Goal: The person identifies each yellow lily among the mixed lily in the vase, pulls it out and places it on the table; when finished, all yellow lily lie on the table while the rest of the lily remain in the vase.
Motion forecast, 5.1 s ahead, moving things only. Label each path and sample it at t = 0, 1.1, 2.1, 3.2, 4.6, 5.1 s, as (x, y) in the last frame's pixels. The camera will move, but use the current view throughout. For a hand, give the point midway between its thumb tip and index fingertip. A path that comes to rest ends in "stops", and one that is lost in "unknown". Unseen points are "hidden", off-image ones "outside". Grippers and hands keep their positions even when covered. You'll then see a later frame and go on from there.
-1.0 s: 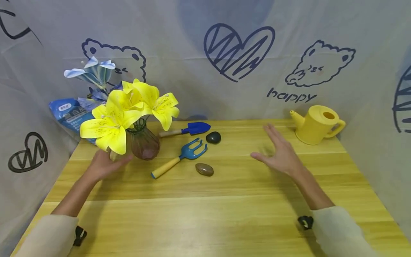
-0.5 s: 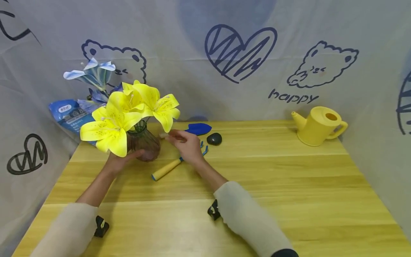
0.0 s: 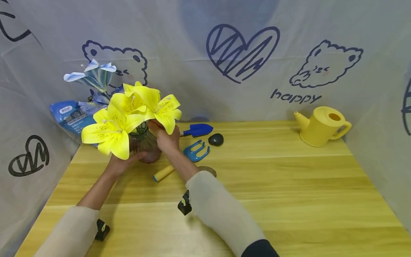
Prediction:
yellow lily: (163, 111) (236, 81) (297, 163) stops
yellow lily: (114, 133) (114, 133) (114, 133) (114, 133) (126, 131) (143, 129)
right hand: (153, 123) (208, 108) (300, 182) (186, 139) (142, 137) (149, 128)

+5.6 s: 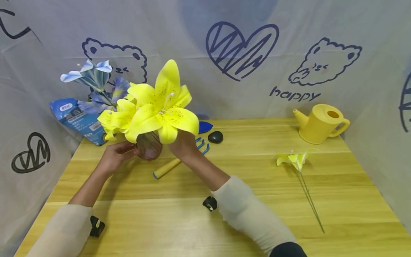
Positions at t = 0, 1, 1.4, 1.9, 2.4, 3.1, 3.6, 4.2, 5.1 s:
yellow lily: (190, 132) (266, 143) (268, 153) (268, 150) stops
yellow lily: (133, 107) (133, 107) (133, 107) (133, 107) (133, 107) (140, 114) (138, 117) (139, 113) (151, 103)
left hand: (139, 145) (139, 144) (139, 144) (139, 144) (138, 144) (138, 144) (138, 144) (133, 135) (132, 125)

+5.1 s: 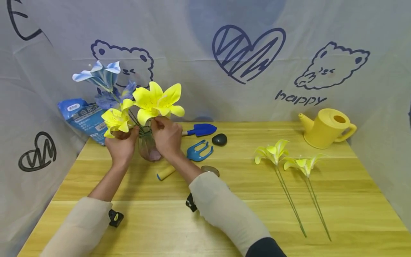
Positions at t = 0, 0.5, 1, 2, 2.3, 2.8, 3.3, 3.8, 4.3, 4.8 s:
yellow lily: (157, 104) (189, 96) (251, 120) (252, 162) (255, 158) stops
yellow lily: (159, 100) (159, 100) (159, 100) (159, 100) (159, 100) (159, 100) (156, 103) (159, 96) (160, 101) (200, 59)
yellow lily: (118, 120) (119, 121) (129, 121) stops
left hand: (138, 126) (140, 131) (142, 136) (145, 144) (145, 145) (144, 145) (144, 145) (145, 145) (143, 138) (144, 141)
right hand: (153, 121) (180, 120) (242, 149) (257, 182) (239, 168) (164, 128) (152, 123) (154, 119) (154, 117) (184, 91)

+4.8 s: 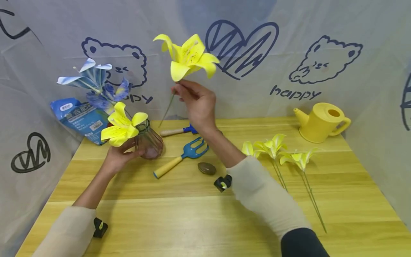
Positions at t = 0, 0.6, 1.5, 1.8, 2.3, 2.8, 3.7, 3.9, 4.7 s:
yellow lily: (187, 58) (232, 154) (234, 178) (237, 176) (237, 176) (237, 176) (237, 176) hidden hidden
yellow lily: (123, 126) (123, 126) (123, 126) (123, 126) (123, 126) (124, 126) (120, 108) (127, 88) hidden
right hand: (177, 89) (233, 174) (244, 192) (236, 176) (161, 136) (141, 132) (136, 116) (141, 103) unknown

